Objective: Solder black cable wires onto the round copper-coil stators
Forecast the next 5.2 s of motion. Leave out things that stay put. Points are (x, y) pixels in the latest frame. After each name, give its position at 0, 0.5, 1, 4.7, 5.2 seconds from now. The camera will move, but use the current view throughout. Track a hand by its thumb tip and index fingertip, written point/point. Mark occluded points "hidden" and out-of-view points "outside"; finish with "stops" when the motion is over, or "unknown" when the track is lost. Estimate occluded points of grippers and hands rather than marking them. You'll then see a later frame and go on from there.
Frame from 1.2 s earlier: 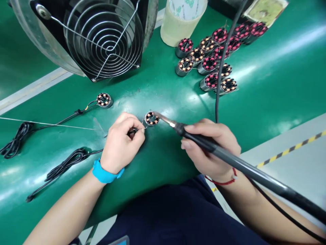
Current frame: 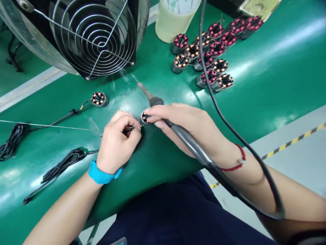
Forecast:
soldering iron: (176, 129) (159, 123) (158, 125) hidden hidden
solder wire: (51, 126) (37, 119) (34, 124) stops
left hand: (134, 129)/(139, 131) (131, 127)/(135, 122) (136, 127)/(134, 131) outside outside
right hand: (157, 125)/(143, 117) (151, 121)/(135, 112) (148, 127)/(134, 111) unknown

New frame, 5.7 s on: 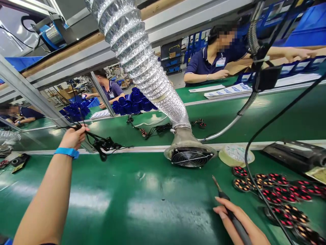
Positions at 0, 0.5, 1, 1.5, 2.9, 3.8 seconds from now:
soldering iron: (229, 211) (258, 229) (265, 230) (261, 231) (260, 227) (262, 229)
solder wire: hidden hidden (109, 167) (110, 170) (116, 153) (135, 172)
bundle of black cables: (102, 144) (131, 210) (141, 218) (141, 229) (145, 227) (143, 219)
coiled black cable: hidden hidden hidden hidden (137, 190) (146, 178)
left hand: (87, 125)/(87, 128) (157, 228)/(163, 236) (137, 204)/(141, 189) (129, 213)/(129, 213) (131, 193)/(130, 185) (173, 238)/(175, 236)
right hand: (221, 212)/(216, 200) (237, 211)/(234, 199) (241, 212)/(238, 198) (237, 211)/(234, 198) (240, 211)/(236, 197) (241, 213)/(236, 198)

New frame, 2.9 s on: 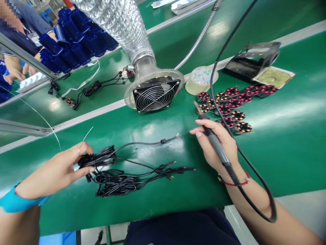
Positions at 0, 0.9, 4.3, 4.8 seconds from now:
soldering iron: (212, 138) (213, 140) (189, 127) (192, 126)
solder wire: (51, 129) (82, 143) hidden hidden
coiled black cable: (99, 158) (107, 143) stops
left hand: (93, 164)/(91, 156) (144, 179)/(147, 174) unknown
right hand: (198, 133)/(196, 122) (199, 134)/(195, 123) (180, 135)/(175, 126) (183, 135)/(179, 127)

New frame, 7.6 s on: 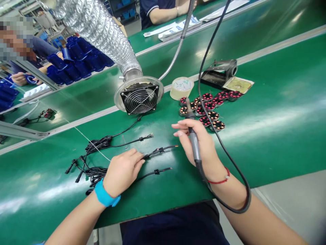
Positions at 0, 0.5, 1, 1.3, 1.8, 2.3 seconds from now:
soldering iron: (194, 140) (195, 139) (192, 140) (191, 139) (178, 150) (177, 150)
solder wire: (87, 138) (74, 140) (56, 142) (69, 147) (78, 129) (92, 130)
bundle of black cables: (99, 178) (99, 181) (98, 183) (96, 182) (93, 181) (115, 174)
right hand: (181, 133)/(180, 124) (180, 135)/(180, 126) (177, 136)/(177, 127) (177, 135)/(175, 127) (164, 151)/(160, 139) (167, 143)/(161, 140)

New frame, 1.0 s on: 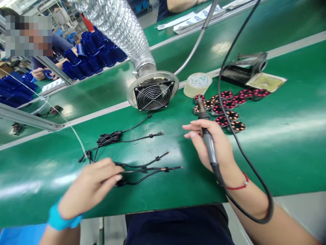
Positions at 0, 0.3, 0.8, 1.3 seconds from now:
soldering iron: (208, 140) (207, 138) (192, 148) (190, 148)
solder wire: (74, 133) (83, 139) (93, 121) (106, 123)
bundle of black cables: (110, 174) (107, 173) (106, 171) (125, 167)
left hand: (114, 174)/(119, 175) (139, 170)/(139, 172) (160, 151)/(160, 161) (152, 143)/(151, 151)
right hand: (191, 134)/(191, 125) (191, 133)/(190, 124) (177, 149)/(174, 136) (181, 141)/(175, 137)

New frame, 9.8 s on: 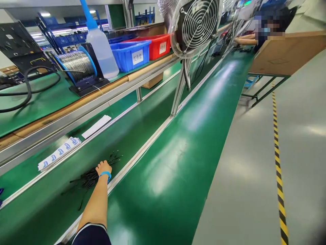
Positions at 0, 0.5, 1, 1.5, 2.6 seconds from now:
bundle of black cables: (92, 177) (91, 177) (151, 184) outside hidden
left hand: (110, 164)/(107, 162) (115, 159)/(114, 158) (148, 178)/(150, 182) outside unknown

